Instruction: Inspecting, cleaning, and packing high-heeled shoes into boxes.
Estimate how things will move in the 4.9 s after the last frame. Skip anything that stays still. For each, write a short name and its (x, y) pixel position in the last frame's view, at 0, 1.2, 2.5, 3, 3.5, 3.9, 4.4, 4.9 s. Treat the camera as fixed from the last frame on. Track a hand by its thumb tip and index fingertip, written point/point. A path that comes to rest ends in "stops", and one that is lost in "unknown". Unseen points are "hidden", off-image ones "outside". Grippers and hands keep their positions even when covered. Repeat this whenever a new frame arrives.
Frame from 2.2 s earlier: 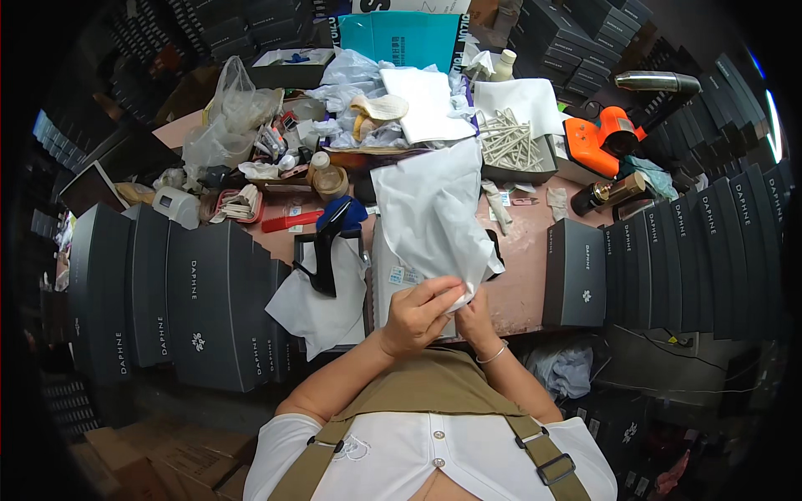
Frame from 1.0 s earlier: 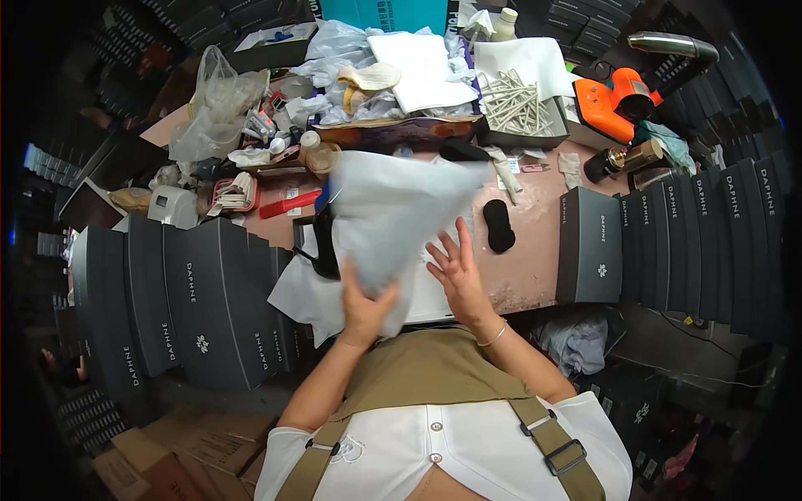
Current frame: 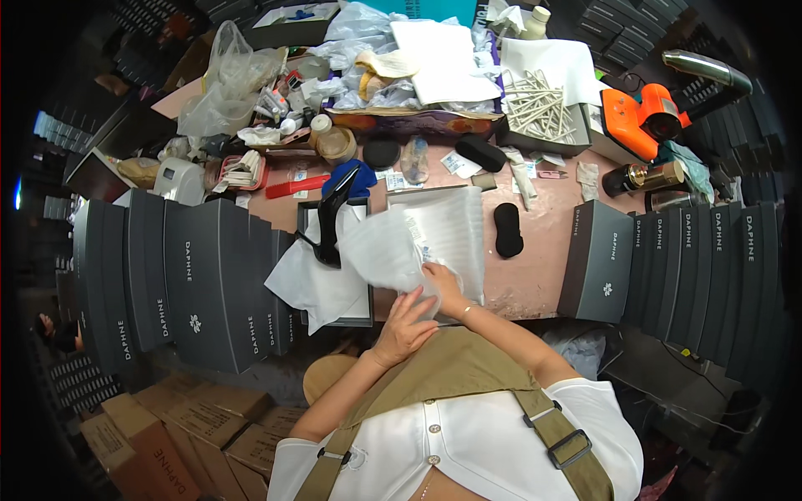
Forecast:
black high-heeled shoe: (328, 219) (313, 202) (422, 274) (407, 289) (386, 293) (379, 303) stops
white shoe dust bag: (316, 281) (316, 281) (353, 291) (353, 241) (393, 231) (396, 225) stops
white foam liner sheet: (401, 248) (481, 237) stops
left hand: (430, 327)/(429, 322) (318, 224)/(303, 203) (357, 262)/(358, 241) (397, 254)/(399, 246) (364, 250)/(391, 248) (373, 268)/(386, 256) stops
right hand: (420, 289)/(422, 265) (409, 300)/(411, 277) (483, 313)/(424, 286) (444, 342)/(412, 317) (437, 338)/(404, 320) (417, 304)/(421, 286) (418, 290)/(422, 281) (416, 293)/(421, 282)

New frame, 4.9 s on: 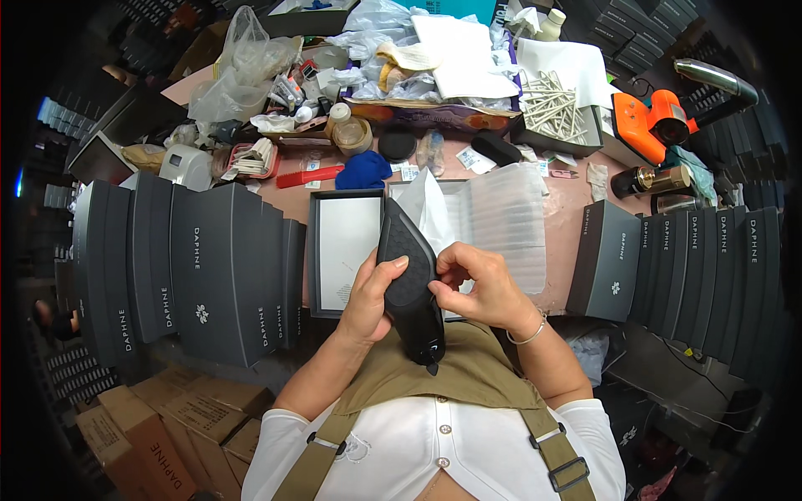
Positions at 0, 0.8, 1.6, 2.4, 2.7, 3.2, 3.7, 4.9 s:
black high-heeled shoe: (410, 286) (387, 278) (416, 265) (449, 278) (425, 282) (352, 286) (340, 275) (317, 300)
white shoe dust bag: (426, 210) (407, 213) (338, 236) stops
small white wiping cloth: (598, 180) (598, 180) (598, 180) (596, 179) (594, 181) (385, 149) (348, 119) (369, 243)
left hand: (400, 258)/(412, 249) (347, 251)/(368, 248) (384, 220)/(422, 200) (430, 230)/(460, 224) (399, 235)/(445, 222) (316, 245)/(361, 222) (307, 243)/(349, 222) (279, 291)/(299, 255)
right hand: (439, 284)/(444, 273) (408, 311)/(403, 282) (442, 288)/(426, 282) (598, 192)/(603, 190) (600, 194)/(606, 192) (370, 130)/(369, 131) (347, 122)/(344, 111) (357, 245)/(354, 237)

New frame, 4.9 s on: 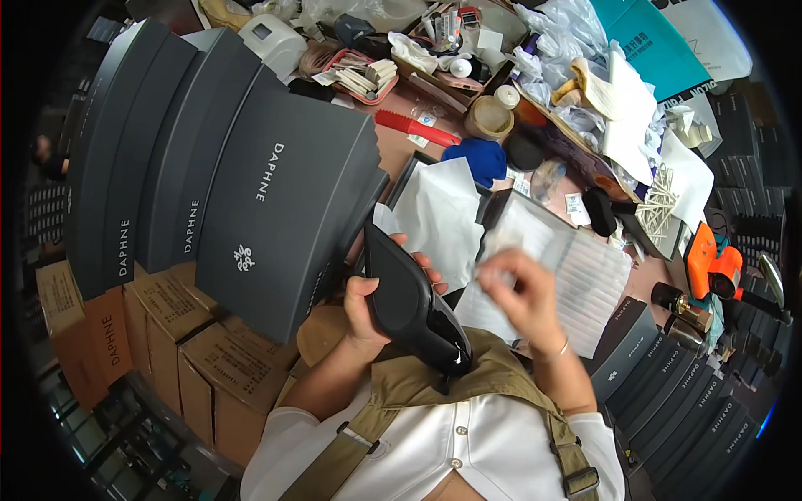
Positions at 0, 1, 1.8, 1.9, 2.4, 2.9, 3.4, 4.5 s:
black high-heeled shoe: (411, 304) (403, 322) (404, 323) (404, 322) (414, 328) (420, 329) (414, 306) (462, 319)
small white wiping cloth: (493, 269) (431, 334) (431, 330) (427, 350) (489, 323) (453, 299) (438, 353) (564, 375)
left hand: (370, 276)/(404, 237) (370, 302)/(409, 260) (371, 302)/(409, 261) (371, 303)/(409, 262) (372, 296)/(411, 258) (377, 294)/(416, 258) (382, 267)/(422, 241) (443, 250)/(492, 241)
right hand: (484, 269)/(483, 257) (428, 345)/(431, 339) (434, 341)/(434, 339) (432, 349)/(430, 347) (476, 329)/(483, 326) (461, 295)/(466, 287) (444, 362)/(447, 355) (574, 381)/(573, 373)

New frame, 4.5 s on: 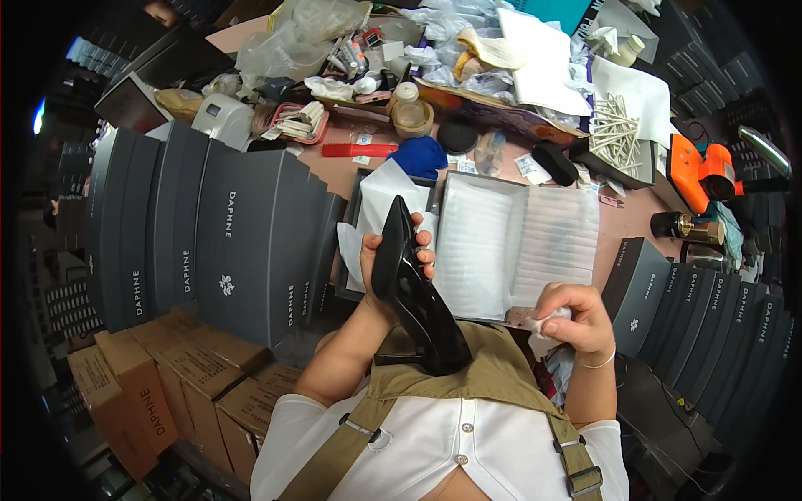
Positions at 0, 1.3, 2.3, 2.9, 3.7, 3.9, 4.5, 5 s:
black high-heeled shoe: (414, 294) (436, 264) (485, 255) (479, 263) (468, 265) (459, 281) (463, 231) (487, 300)
white shoe dust bag: (380, 207) (380, 207) (389, 233) (393, 229) (416, 218) (410, 230) (461, 227) (395, 211)
small white wiping cloth: (541, 326) (610, 184) stops
left hand: (377, 237)/(418, 216) (373, 226)/(383, 198) (368, 272)/(348, 247) (358, 273)/(358, 254) (374, 257)/(378, 237) (401, 275)/(408, 258) (428, 319)/(423, 276) (333, 195)/(349, 190)
right hand: (543, 327)/(540, 318) (497, 333)/(457, 299) (509, 305)/(494, 282) (531, 291)/(493, 285) (483, 285)/(473, 276) (478, 291)/(460, 279) (455, 270)/(452, 250) (509, 362)/(510, 337)

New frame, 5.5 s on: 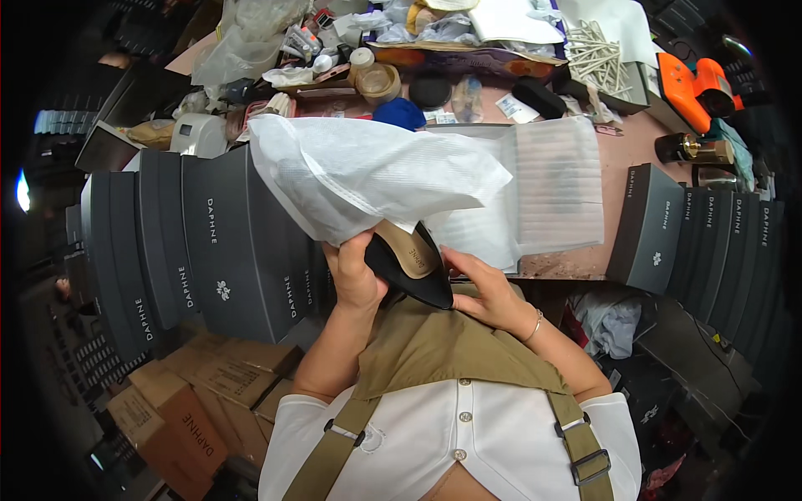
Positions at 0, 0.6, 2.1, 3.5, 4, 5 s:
black high-heeled shoe: (407, 261) (432, 242) (353, 281) (481, 270) (372, 212) hidden
white shoe dust bag: (370, 173) (366, 179) (395, 199) (391, 184) (369, 216) (476, 177)
left hand: (358, 227)/(357, 193) (393, 221)/(369, 192) (320, 290)/(373, 218) (379, 237)/(376, 230) (426, 283)/(428, 271) (462, 189)/(434, 160)
right hand: (445, 301)/(446, 244) (440, 294)/(444, 232) (404, 331)/(386, 289) (541, 272)/(521, 264) (409, 236)/(397, 213) (493, 229)/(511, 191)

